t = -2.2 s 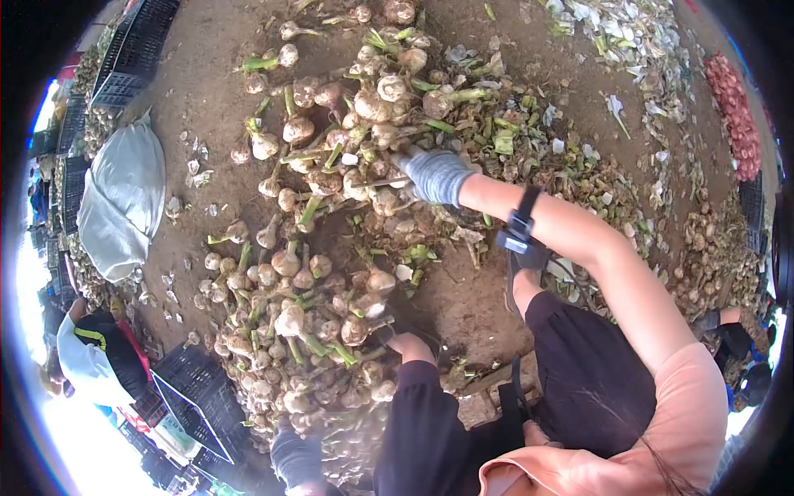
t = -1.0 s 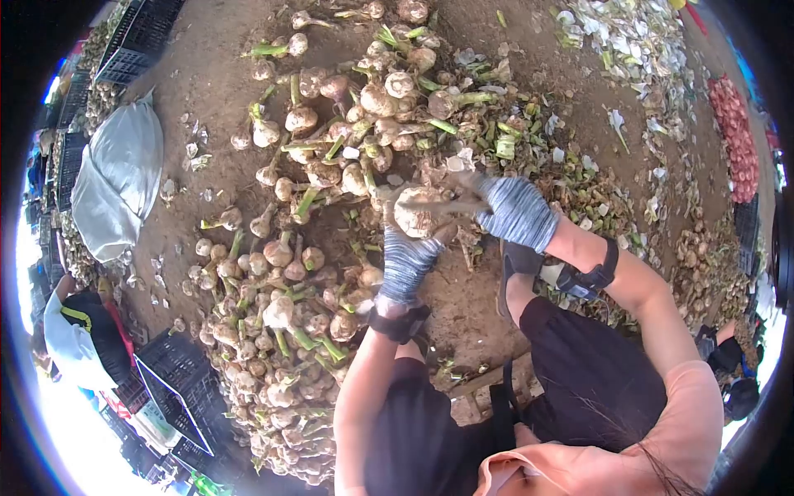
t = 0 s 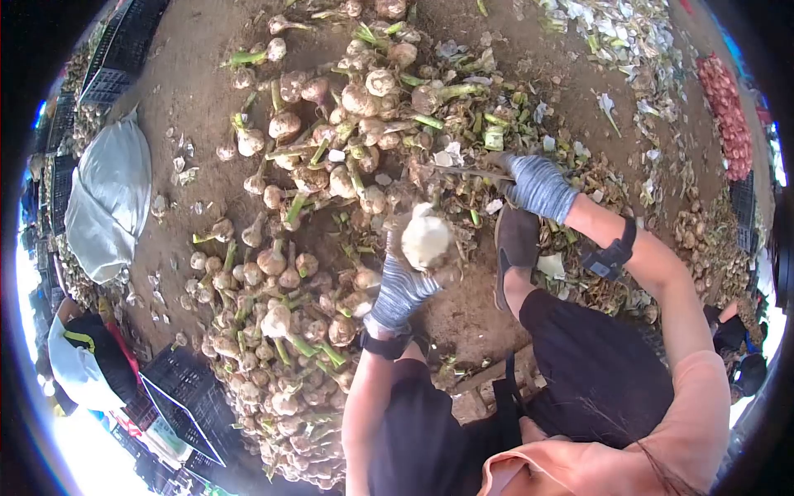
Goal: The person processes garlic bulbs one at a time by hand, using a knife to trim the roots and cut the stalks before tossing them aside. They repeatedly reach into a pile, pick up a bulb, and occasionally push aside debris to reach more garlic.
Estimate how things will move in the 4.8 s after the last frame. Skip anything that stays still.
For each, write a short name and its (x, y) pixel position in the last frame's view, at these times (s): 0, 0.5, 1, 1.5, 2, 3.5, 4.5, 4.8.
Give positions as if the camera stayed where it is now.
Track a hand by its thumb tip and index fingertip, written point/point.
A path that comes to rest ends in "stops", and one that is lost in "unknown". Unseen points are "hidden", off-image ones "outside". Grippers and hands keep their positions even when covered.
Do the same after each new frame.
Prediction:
knife: (459, 171) (424, 216) (411, 206) (389, 197) (380, 232) (385, 215) (337, 216) (369, 157)
large garlic bulb with thick stalk: (426, 238) (431, 247) (411, 282) (300, 367) (351, 300) (400, 282) hidden hidden
left hand: (439, 262)/(425, 218) (456, 265)/(447, 254) (380, 273)/(394, 246) (268, 350)/(285, 317) (296, 296)/(329, 261) (380, 266)/(387, 250) (296, 474)/(278, 466) (322, 353)/(304, 329)
right hand: (500, 179)/(494, 161) (465, 220)/(465, 216) (435, 237)/(437, 229) (403, 234)/(404, 224) (404, 251)/(386, 236) (411, 222)/(407, 219) (372, 220)/(384, 203) (369, 187)/(372, 190)

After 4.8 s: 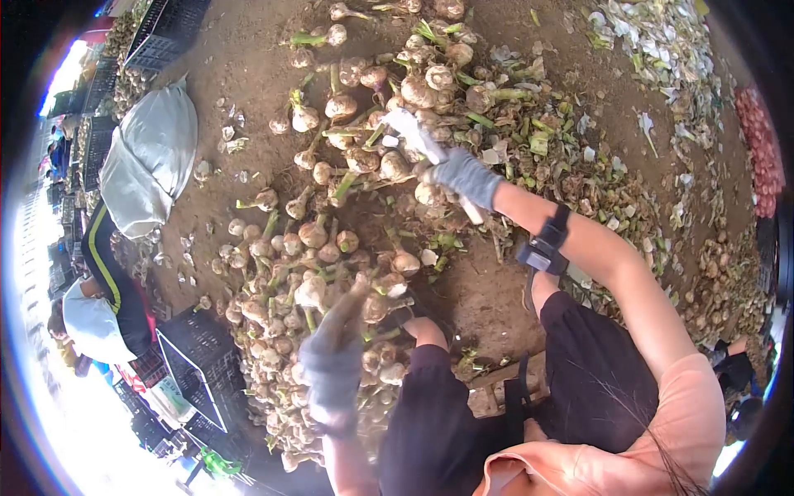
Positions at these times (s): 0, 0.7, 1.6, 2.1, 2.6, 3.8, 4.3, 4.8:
knife: (424, 145) (463, 200) (501, 169) (471, 203) hidden (465, 220) (517, 175) (510, 185)
garlic bulb: (429, 192) (443, 217) (449, 232) (477, 235) hidden hidden hidden hidden
garlic bulb with green stalk: (479, 98) (479, 98) (479, 98) (479, 98) (480, 99) (462, 207) (482, 215) (443, 236)
left hand: (361, 320)/(347, 295) (471, 232)/(441, 195) (451, 224)/(456, 213) (493, 255)/(491, 241) (322, 363)/(293, 342) (484, 226)/(478, 212) (505, 237)/(479, 195) (470, 238)/(459, 219)
right hand: (421, 173)/(423, 176) (487, 207)/(478, 184) (522, 186)/(522, 181) (509, 204)/(508, 202) (521, 98)/(515, 88) (507, 205)/(504, 191) (535, 188)/(530, 176) (525, 187)/(529, 185)

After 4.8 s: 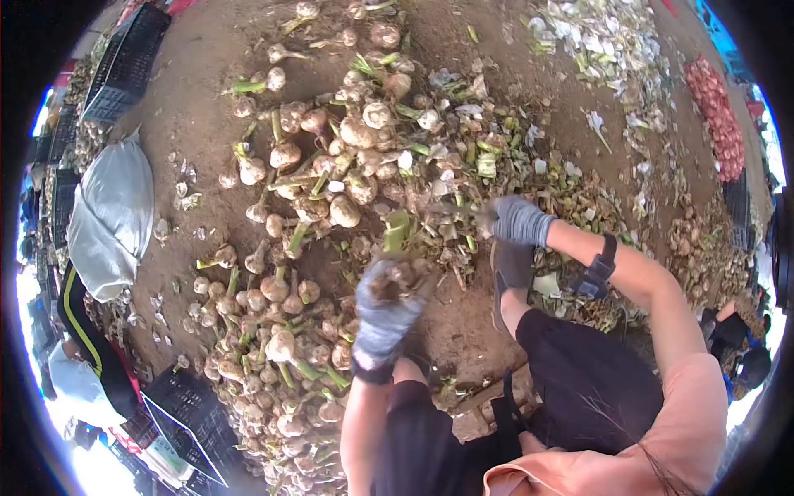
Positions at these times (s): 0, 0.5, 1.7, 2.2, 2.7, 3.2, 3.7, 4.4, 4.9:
knife: (462, 213) (362, 92) (455, 208) (446, 229) (395, 106) (425, 179) (398, 266) (404, 277) (449, 220)
pale garlic bulb: (376, 115) (377, 116) (392, 261) (407, 291) hidden hidden hidden hidden hidden
garlic bulb: hidden hidden hidden hidden hidden (416, 225) (396, 244) (411, 251) (405, 265)
left hand: (424, 281)/(409, 263) (301, 401)/(252, 383) (420, 268)/(399, 247) (435, 298)/(417, 286) (274, 409)/(260, 397) (427, 259)/(376, 212) (403, 266)/(399, 246) (423, 271)/(414, 249) (435, 272)/(413, 251)
right hand: (477, 214)/(481, 210) (374, 132)/(374, 106) (476, 205)/(470, 193) (463, 229)/(476, 228) (414, 123)/(417, 107) (418, 186)/(412, 200) (436, 246)/(424, 220) (445, 250)/(435, 232) (478, 214)/(473, 207)

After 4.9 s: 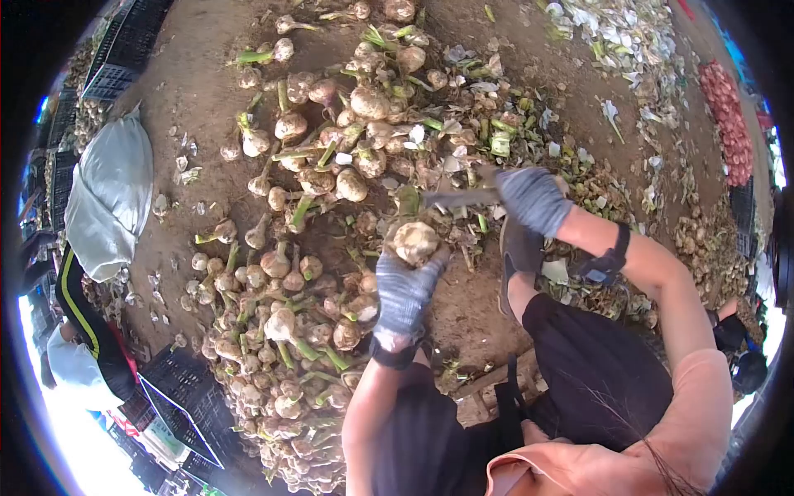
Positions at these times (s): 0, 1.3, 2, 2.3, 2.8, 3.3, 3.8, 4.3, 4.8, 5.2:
knife: (462, 197) (346, 89) (398, 247) (415, 237) (413, 215) (417, 192) (421, 160) (386, 257) (468, 190) (417, 221)
large garlic bulb: (370, 102) (369, 100) (398, 224) (401, 239) (426, 250) hidden hidden hidden hidden hidden
dirt-speckled garlic bulb: (370, 161) (370, 161) (370, 161) (370, 161) (370, 161) (367, 161) (361, 221) (391, 233) (399, 264) (424, 261)
left hand: (447, 250)/(425, 227) (325, 345)/(270, 312) (425, 246)/(404, 221) (435, 255)/(418, 234) (462, 269)/(448, 256) (311, 408)/(294, 404) (349, 277)/(362, 247) (416, 253)/(399, 229) (388, 258)/(402, 239) (449, 277)/(442, 260)
right hand: (493, 193)/(487, 185) (377, 117)/(369, 87) (439, 226)/(432, 212) (460, 202)/(461, 190) (451, 206)/(449, 200) (365, 159)/(367, 136) (421, 212)/(415, 206) (433, 226)/(431, 214) (490, 195)/(489, 173) (449, 224)/(451, 219)

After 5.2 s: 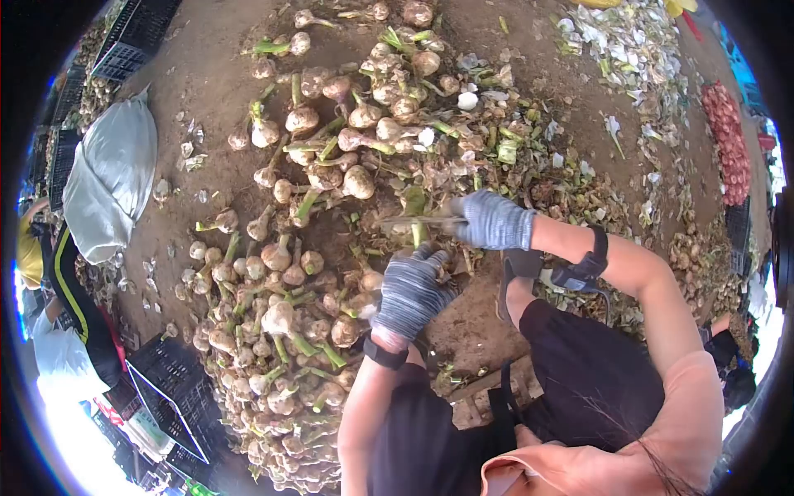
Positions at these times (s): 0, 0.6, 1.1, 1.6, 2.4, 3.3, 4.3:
knife: (424, 221) (336, 203) (369, 203) (398, 262) (478, 206) hidden (394, 258)
round garlic bulb: (359, 182) (353, 181) (380, 244) (395, 245) (416, 261) hidden hidden
left hand: (455, 276)/(448, 259) (298, 428)/(258, 417) (410, 260)/(370, 220) (425, 271)/(415, 253) (437, 279)/(418, 241) (307, 408)/(284, 396) (383, 248)/(386, 233)
right hand: (456, 225)/(457, 221) (369, 198)/(346, 175) (393, 239)/(396, 227) (440, 236)/(425, 215) (489, 204)/(482, 192) (381, 176)/(395, 166) (434, 227)/(425, 211)

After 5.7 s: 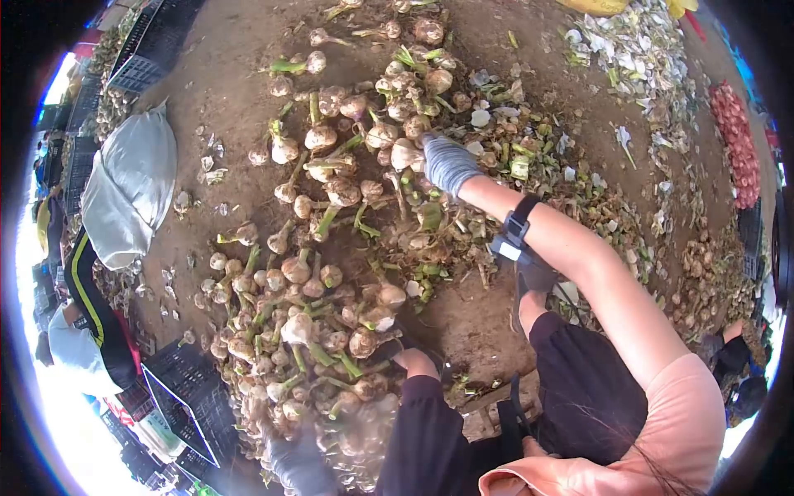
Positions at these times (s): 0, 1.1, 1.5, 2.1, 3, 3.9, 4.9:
knife: hidden (428, 259) (483, 195) (479, 189) (467, 205) (499, 204) (403, 156)
white garlic bulb: (406, 154) (423, 247) (431, 264) (382, 311) hidden hidden hidden
brownish garlic bulb: (417, 126) (417, 126) (417, 126) (417, 126) (416, 221) (455, 256) hidden
left hand: (317, 409)/(276, 388) (449, 260)/(441, 248) (462, 276)/(434, 242) (403, 318)/(393, 309) (435, 229)/(409, 200) (481, 268)/(465, 243) (325, 378)/(285, 352)
right hand: (430, 150)/(428, 143) (468, 233)/(460, 219) (514, 190)/(507, 186) (491, 196)/(492, 191) (467, 226)/(459, 202) (510, 213)/(498, 198) (423, 165)/(425, 158)

